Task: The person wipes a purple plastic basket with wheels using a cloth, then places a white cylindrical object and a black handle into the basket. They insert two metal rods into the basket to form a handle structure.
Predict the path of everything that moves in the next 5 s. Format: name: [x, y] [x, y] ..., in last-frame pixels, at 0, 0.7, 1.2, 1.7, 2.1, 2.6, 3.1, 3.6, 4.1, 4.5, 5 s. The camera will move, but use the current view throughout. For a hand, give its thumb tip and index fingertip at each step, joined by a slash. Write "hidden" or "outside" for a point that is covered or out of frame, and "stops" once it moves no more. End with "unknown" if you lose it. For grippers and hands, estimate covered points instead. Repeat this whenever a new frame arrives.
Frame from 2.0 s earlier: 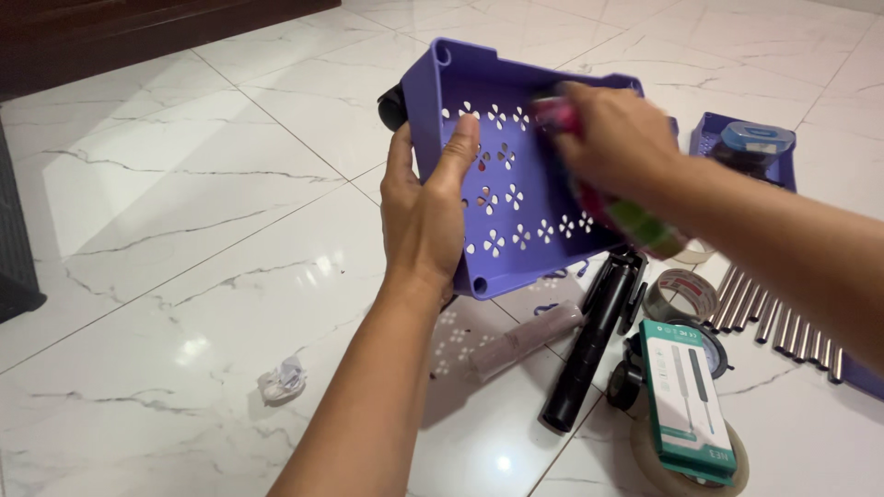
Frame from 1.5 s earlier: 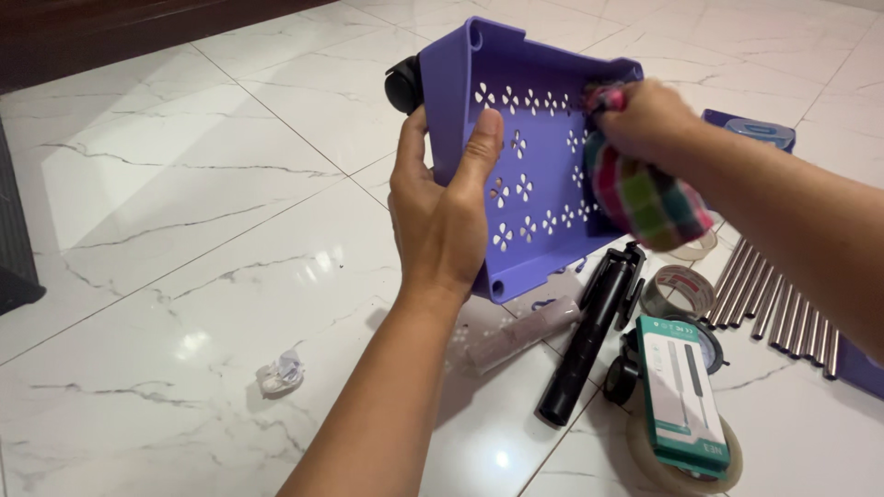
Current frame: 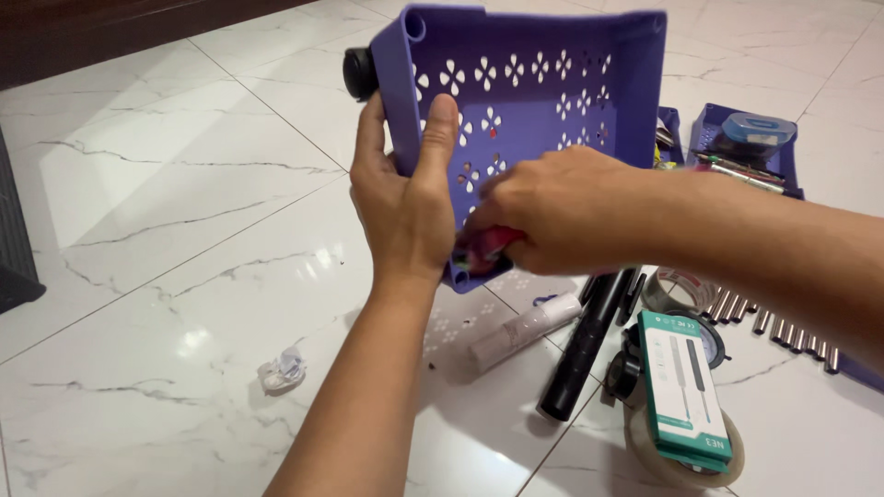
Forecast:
purple wheeled plastic basket: [522, 131] [491, 119] [487, 119] [491, 130] [471, 118] [520, 128] [540, 252] [582, 262] [584, 274] [525, 288] [479, 278]
colorful plaid cloth: [490, 246] [609, 252] [595, 268] [578, 295] [606, 239] [621, 195] [642, 194] [632, 217] [623, 225] [619, 300] [639, 288]
left hand: [441, 103]/[418, 89] [416, 92]/[400, 80] [410, 107]/[391, 94] [413, 108]/[402, 102] [397, 107]/[383, 103] [460, 167]/[461, 178] [406, 106]/[368, 121] [466, 148]/[446, 142] [451, 174]/[447, 179] [406, 212]/[392, 210] [373, 220]/[346, 225]
right hand: [523, 244]/[484, 244] [540, 205]/[506, 199] [538, 212]/[506, 211] [541, 228]/[508, 211] [563, 168]/[571, 140] [597, 149]/[606, 102] [576, 165]/[559, 135] [536, 133]/[534, 100] [524, 155]/[509, 122] [504, 265]/[481, 239] [546, 221]/[536, 215]

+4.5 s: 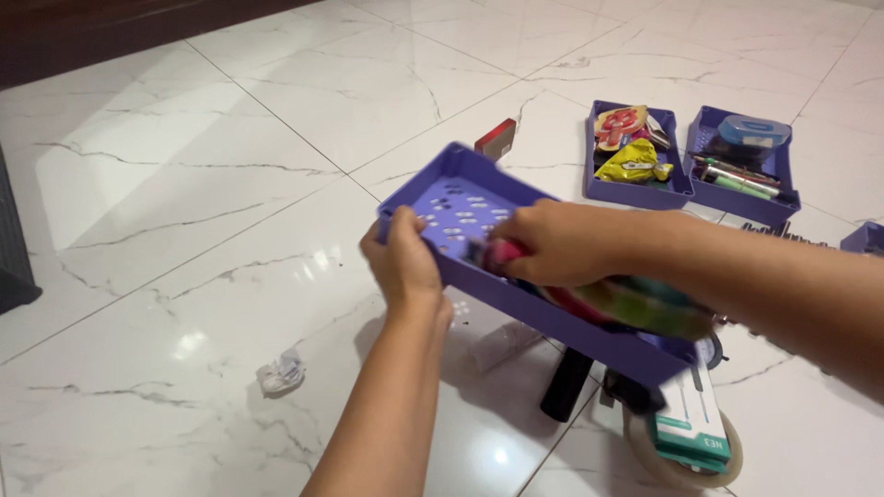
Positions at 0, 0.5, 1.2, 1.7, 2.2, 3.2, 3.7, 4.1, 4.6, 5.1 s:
purple wheeled plastic basket: [532, 287] [486, 278] [428, 233] [462, 237] [459, 249] stops
colorful plaid cloth: [622, 300] [680, 327] [639, 380] [628, 435] [636, 422] [605, 255] [677, 225] [587, 334] [558, 424] [558, 424]
white plastic-wrapped roll: [504, 345] [504, 345] [504, 345] [504, 345] [534, 311] [574, 230] [620, 218] [578, 192] [586, 205] [573, 194]
left hand: [412, 215]/[397, 213] [380, 223]/[352, 228] [363, 258]/[317, 279] [410, 282]/[372, 309] [521, 367]/[503, 335] [583, 277]/[584, 279] [621, 314]/[614, 309] [573, 292]/[564, 284] [568, 239]/[544, 215] [516, 134]/[513, 141]
right hand: [508, 266]/[486, 241] [549, 223]/[539, 217] [546, 350]/[534, 329] [555, 404]/[558, 371] [582, 350]/[584, 354] [628, 172]/[631, 154] [725, 122]/[652, 143] [599, 233]/[573, 259] [659, 172]/[632, 198] [641, 212]/[606, 241]

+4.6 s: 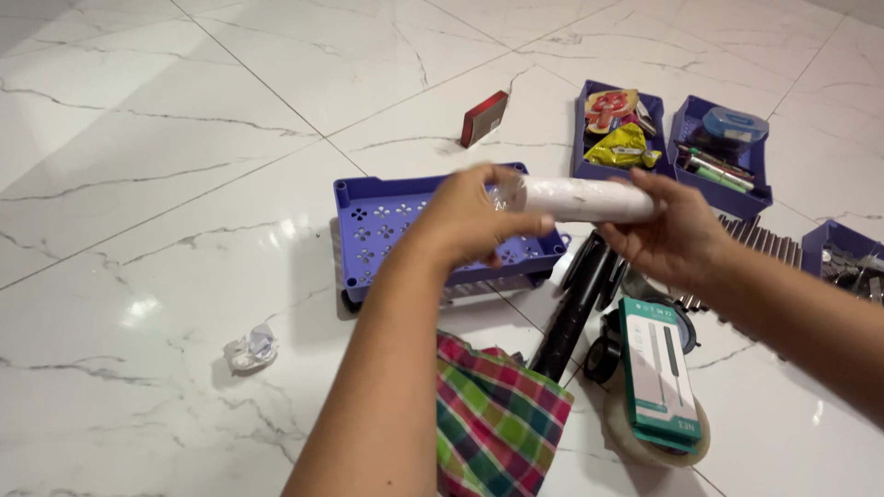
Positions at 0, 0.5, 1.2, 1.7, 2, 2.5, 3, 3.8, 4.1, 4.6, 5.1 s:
white plastic-wrapped roll: [580, 199] [573, 187] [562, 258] [591, 203] [582, 184] [563, 189] [571, 199] [513, 239] [517, 243] [520, 248] [532, 247]
left hand: [548, 229]/[523, 203] [505, 114]/[501, 122] [549, 137]/[553, 154] [646, 204]/[612, 186] [635, 168]/[602, 171] [607, 183]/[573, 175] [609, 208]/[575, 166] [583, 239]/[604, 179] [567, 242]/[593, 180] [575, 249]/[589, 182] [594, 237]/[591, 168]
right hand: [637, 167]/[607, 191] [617, 206]/[579, 232] [581, 176]/[559, 163] [590, 142]/[592, 142] [617, 103]/[601, 121] [612, 149]/[591, 125] [603, 141]/[601, 153] [609, 200]/[618, 214] [598, 209]/[612, 222] [624, 185]/[613, 185] [594, 186]/[604, 186]

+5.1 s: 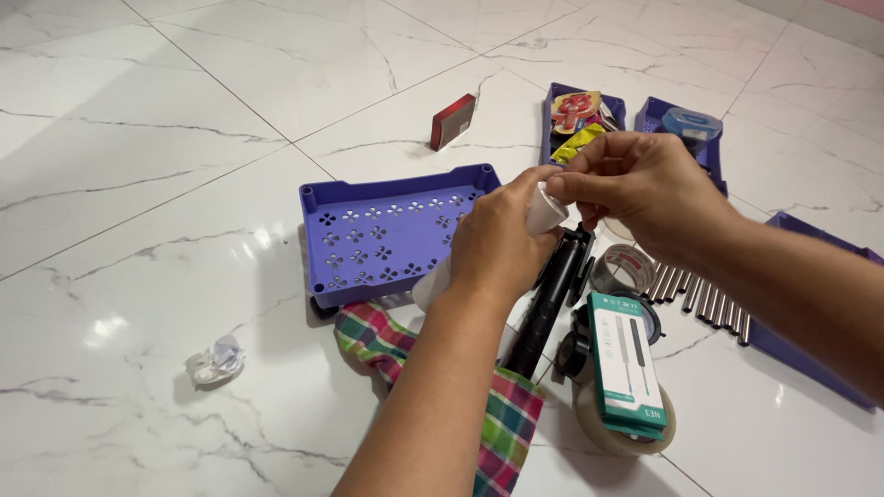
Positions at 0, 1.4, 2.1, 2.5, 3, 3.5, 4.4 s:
white plastic-wrapped roll: [490, 246] [536, 229] [513, 241] [472, 265] [438, 278] [447, 263] [479, 235]
left hand: [560, 235]/[555, 168] [556, 254]/[561, 191] [528, 265]/[524, 213] [517, 232]/[483, 180] [470, 214]/[447, 181] [483, 245]/[468, 209] [488, 256]/[483, 218]
right hand: [558, 185]/[568, 185] [563, 205]/[559, 210] [534, 242]/[526, 232] [506, 216]/[493, 174] [472, 223]/[463, 157] [485, 172]/[480, 173] [496, 220]/[483, 215]

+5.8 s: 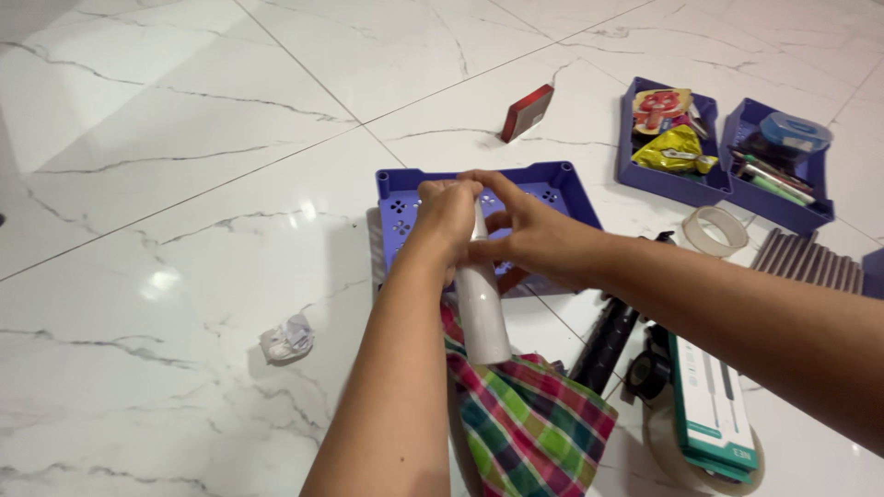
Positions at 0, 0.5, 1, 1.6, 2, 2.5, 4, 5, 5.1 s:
purple wheeled plastic basket: [497, 221] [476, 228] [476, 219] [486, 208] [472, 207] [473, 203] [538, 255] [596, 264] [596, 264]
white plastic-wrapped roll: [479, 283] [403, 205] [389, 199] [393, 195] [381, 203] [379, 202] [471, 245] stops
black folded selfie stick handle: [608, 338] [608, 338] [608, 338] [608, 338] [608, 338] [608, 338] [633, 301] [593, 291] [555, 281]
left hand: [476, 182]/[451, 186] [394, 230]/[381, 210] [398, 240]/[390, 220] [389, 252]/[393, 228] [404, 247]/[388, 230] [404, 246]/[374, 216] [540, 316]/[524, 296] [600, 240]/[567, 241] [577, 228]/[559, 231]
right hand: [470, 255]/[461, 181] [411, 197]/[416, 166] [393, 194]/[423, 172] [405, 211]/[431, 197] [407, 221]/[420, 203] [412, 219]/[415, 222] [621, 373]/[579, 345] [622, 383]/[591, 369] [610, 370]/[597, 335]

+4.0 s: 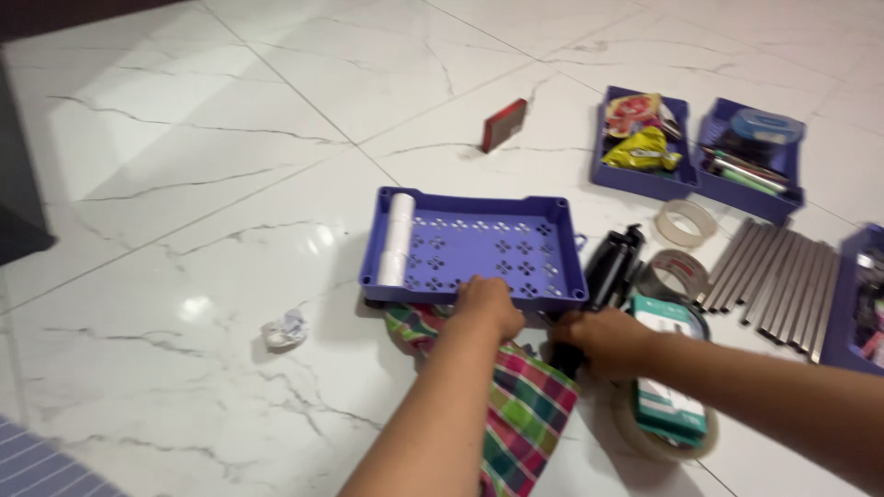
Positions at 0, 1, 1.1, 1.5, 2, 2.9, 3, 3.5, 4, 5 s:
colorful plaid cloth: [518, 400] [518, 400] [518, 400] [512, 446] [509, 446] [607, 167] [590, 151] [578, 159] [601, 213] [597, 397]
black folded selfie stick handle: [597, 297] [540, 280] [511, 275] [460, 250] [463, 246] [569, 241] [569, 243] [535, 229] [545, 239] [455, 202]
left hand: [515, 315]/[502, 299] [555, 242]/[531, 246] [532, 232]/[521, 237] [471, 197]/[472, 224] [456, 183]/[467, 207] [567, 172]/[558, 203] [562, 171]/[555, 202] [502, 157]/[526, 180] [569, 163]/[551, 187] [433, 166]/[434, 179]
right hand: [595, 366]/[557, 343] [578, 368]/[544, 353] [562, 354]/[544, 322] [502, 424]/[472, 397] [519, 453]/[488, 389] [594, 96]/[591, 54] [574, 133]/[560, 95] [562, 225]/[553, 173] [590, 146]/[593, 115] [573, 333]/[567, 319]

